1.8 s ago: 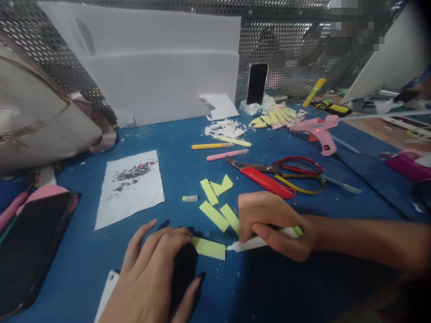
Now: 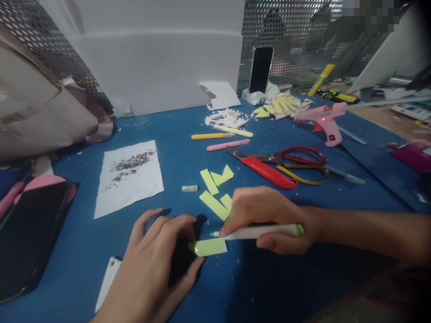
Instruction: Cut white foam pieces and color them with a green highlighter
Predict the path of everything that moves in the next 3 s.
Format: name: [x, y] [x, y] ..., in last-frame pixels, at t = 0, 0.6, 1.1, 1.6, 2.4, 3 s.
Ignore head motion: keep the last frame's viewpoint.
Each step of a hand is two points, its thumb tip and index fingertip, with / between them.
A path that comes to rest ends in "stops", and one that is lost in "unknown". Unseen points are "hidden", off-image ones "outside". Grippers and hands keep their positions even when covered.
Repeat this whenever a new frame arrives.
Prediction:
white and green highlighter: [257, 232] [267, 250] [268, 252] [267, 254] [264, 247] [262, 243]
green-colored foam strip: [209, 247] [214, 256] stops
left hand: [192, 252]/[193, 229] [195, 259]/[198, 227] [193, 260]/[200, 232] [196, 258]/[200, 234] stops
right hand: [256, 250]/[227, 240] [229, 256]/[255, 253] [227, 270]/[252, 262] [224, 274]/[250, 263] [225, 267]/[251, 257] [225, 266]/[251, 252]

